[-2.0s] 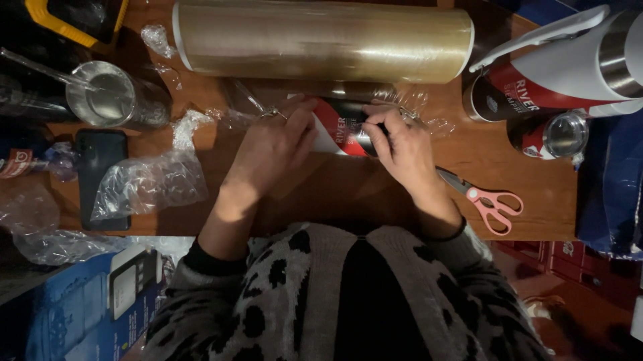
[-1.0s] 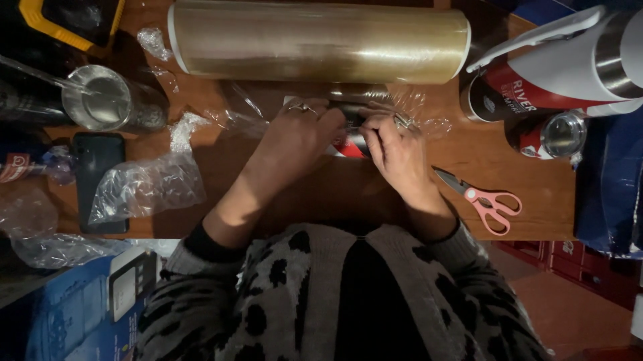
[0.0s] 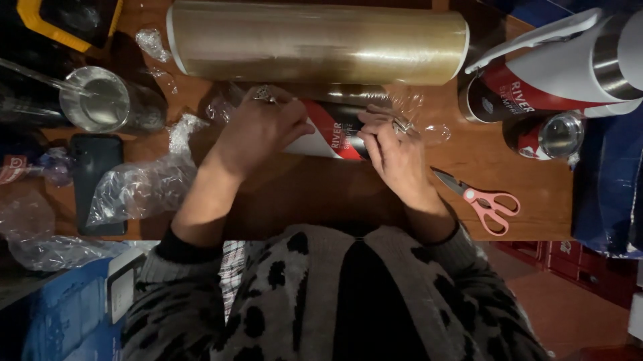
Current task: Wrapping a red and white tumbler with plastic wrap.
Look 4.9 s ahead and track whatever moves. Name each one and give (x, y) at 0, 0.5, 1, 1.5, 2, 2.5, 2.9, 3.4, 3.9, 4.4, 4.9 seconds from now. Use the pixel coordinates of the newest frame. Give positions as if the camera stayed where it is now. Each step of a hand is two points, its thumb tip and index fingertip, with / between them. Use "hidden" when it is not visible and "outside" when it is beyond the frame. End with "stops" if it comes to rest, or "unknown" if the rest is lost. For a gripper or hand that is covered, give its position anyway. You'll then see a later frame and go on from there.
left hand: (312, 133)/(296, 121) (286, 134)/(276, 130) (230, 88)/(218, 85) (341, 178)/(350, 154) (346, 154)/(338, 109) (354, 127)/(333, 110) (349, 116)/(332, 107) (349, 115)/(333, 112) (348, 111)/(333, 108) stops
right hand: (361, 133)/(370, 129) (360, 134)/(369, 130) (362, 134)/(370, 130) (363, 129)/(370, 124) (362, 128)/(370, 121) (363, 128)/(370, 123) (363, 129)/(367, 120) (370, 115)/(375, 104) (387, 160)/(394, 141) (399, 139)/(412, 133) (406, 139)/(414, 137)

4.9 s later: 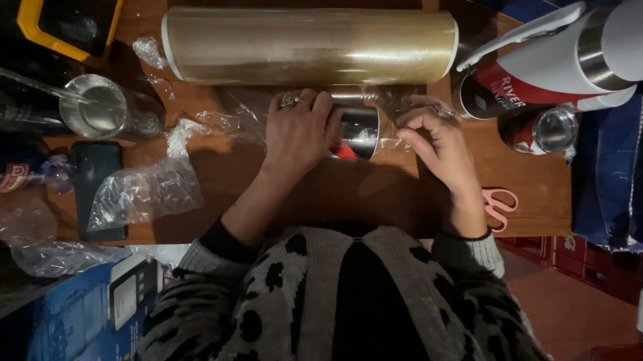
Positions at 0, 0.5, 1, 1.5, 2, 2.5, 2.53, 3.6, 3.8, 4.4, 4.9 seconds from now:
red, white and black tumbler: (330, 130) (330, 131) (330, 128) (330, 129) (329, 128) (329, 126) (328, 125) (330, 121) (330, 119) stops
left hand: (338, 108)/(323, 106) (339, 110)/(324, 108) (338, 104)/(324, 103) (334, 102)/(323, 104) (334, 102)/(321, 106) (319, 140)/(321, 124) (322, 149)/(324, 133) (312, 129)/(322, 100) (311, 121)/(318, 91) (306, 141)/(312, 88) (304, 141)/(311, 89)
right hand: (399, 135)/(406, 132) (414, 120)/(430, 122) (331, 172)/(327, 161) (343, 142)/(342, 135) (329, 149)/(345, 101) (331, 151)/(345, 97) (331, 151)/(344, 97) (330, 149)/(342, 90) (330, 151)/(341, 98) (344, 145)/(345, 89) (342, 146)/(348, 97)

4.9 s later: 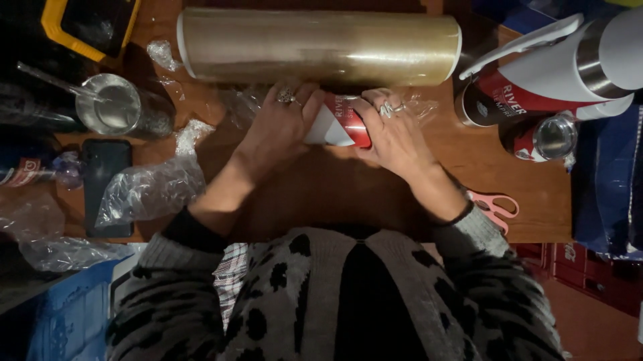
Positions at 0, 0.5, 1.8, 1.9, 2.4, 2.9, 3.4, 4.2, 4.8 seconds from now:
red, white and black tumbler: (337, 119) (335, 129) (334, 138) (334, 138) (333, 143) (331, 140) (329, 133) (328, 124) (326, 127)
left hand: (311, 144)/(320, 92) (308, 159)/(319, 100) (310, 159)/(311, 110) (307, 159)/(311, 114) (304, 168)/(308, 120) (306, 161)/(311, 120) (306, 144)/(293, 102) (317, 150)/(316, 105) (315, 152)/(311, 112)
right hand: (349, 150)/(356, 101) (357, 158)/(355, 108) (370, 159)/(354, 103) (368, 159)/(358, 107) (366, 170)/(379, 128) (349, 176)/(344, 115) (351, 159)/(337, 105) (346, 158)/(350, 85) (347, 158)/(345, 94)

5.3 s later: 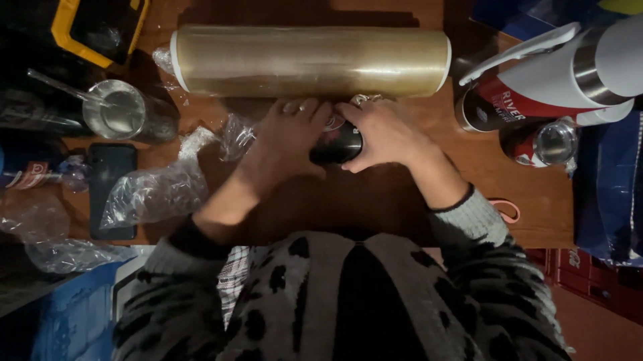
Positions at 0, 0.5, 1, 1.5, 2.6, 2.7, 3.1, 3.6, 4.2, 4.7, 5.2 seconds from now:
red, white and black tumbler: (325, 137) (329, 147) (329, 139) (328, 148) (333, 170) stops
large roll of plastic wrap: (310, 61) (310, 61) (310, 61) (310, 61) (316, 82) (317, 76) stops
pink-handled scissors: (495, 205) (495, 205) (495, 205) (495, 205) (495, 205) (495, 205) (495, 205) (477, 204) (488, 208) (479, 203) (487, 200)
left hand: (321, 177)/(325, 114) (320, 174)/(325, 127) (321, 168)/(322, 111) (313, 172)/(319, 124) (360, 185)/(315, 144) (362, 184)/(316, 144) (359, 180)/(319, 140) (358, 177)/(316, 146) (357, 176)/(319, 144) (358, 176)/(317, 146) (354, 174)/(317, 139)
right hand: (350, 166)/(343, 106) (354, 173)/(351, 125) (344, 169)/(337, 103) (348, 178)/(345, 127) (378, 131)/(366, 102) (385, 115)/(369, 87) (419, 120)/(409, 95) (477, 212)/(494, 179) (494, 221)/(500, 182) (490, 232)/(494, 193) (479, 224)/(490, 194)

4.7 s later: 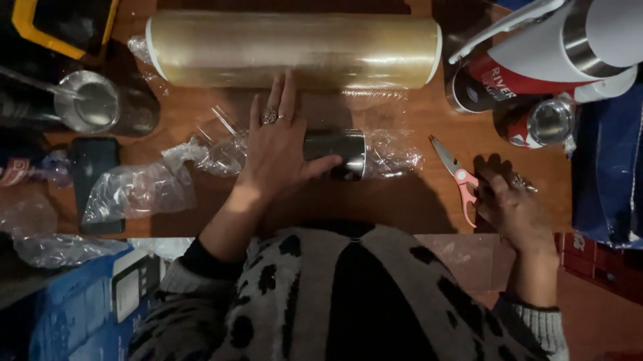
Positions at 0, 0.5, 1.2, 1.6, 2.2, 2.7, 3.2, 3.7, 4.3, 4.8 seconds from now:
pink-handled scissors: (462, 178) (470, 175) (479, 157) (474, 142) (462, 128) (355, 70) (307, 69) (314, 69) (360, 80) (399, 77)
left hand: (338, 157)/(295, 127) (335, 154)/(296, 120) (340, 155)/(294, 128) (338, 156)/(293, 124) (338, 155)/(294, 129) (339, 156)/(296, 115) (339, 155)/(295, 122) (339, 155)/(298, 109) (339, 157)/(293, 116) (339, 154)/(293, 130)
right hand: (478, 207)/(481, 167) (466, 200)/(477, 168) (487, 188)/(485, 147) (478, 163)/(490, 120) (471, 143)/(458, 142) (402, 119)/(411, 101) (380, 104)/(375, 94) (382, 101)/(370, 99) (414, 109)/(410, 102) (457, 105)/(451, 105)

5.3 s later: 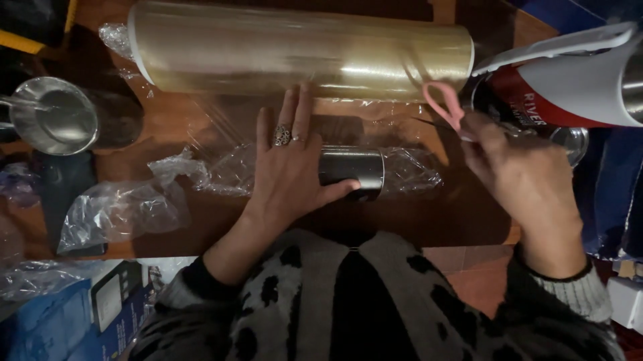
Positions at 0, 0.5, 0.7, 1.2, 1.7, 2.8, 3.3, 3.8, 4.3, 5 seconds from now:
pink-handled scissors: (460, 125) (387, 109) (373, 110) (371, 107) (341, 100) (229, 88) (152, 82) (139, 72) (129, 72) (188, 45)
left hand: (357, 179)/(305, 149) (356, 181)/(312, 132) (354, 182)/(312, 137) (357, 180)/(309, 130) (350, 185)/(303, 151) (346, 184)/(309, 136) (345, 184)/(310, 133) (347, 185)/(309, 134) (347, 186)/(310, 132) (351, 185)/(314, 140)
right hand: (472, 142)/(474, 125) (393, 127)/(407, 107) (378, 122)/(385, 104) (375, 121)/(380, 104) (345, 114)/(347, 100) (256, 105)/(261, 95) (175, 95)/(177, 81) (171, 99)/(177, 74) (152, 97)/(148, 74) (199, 63)/(200, 49)

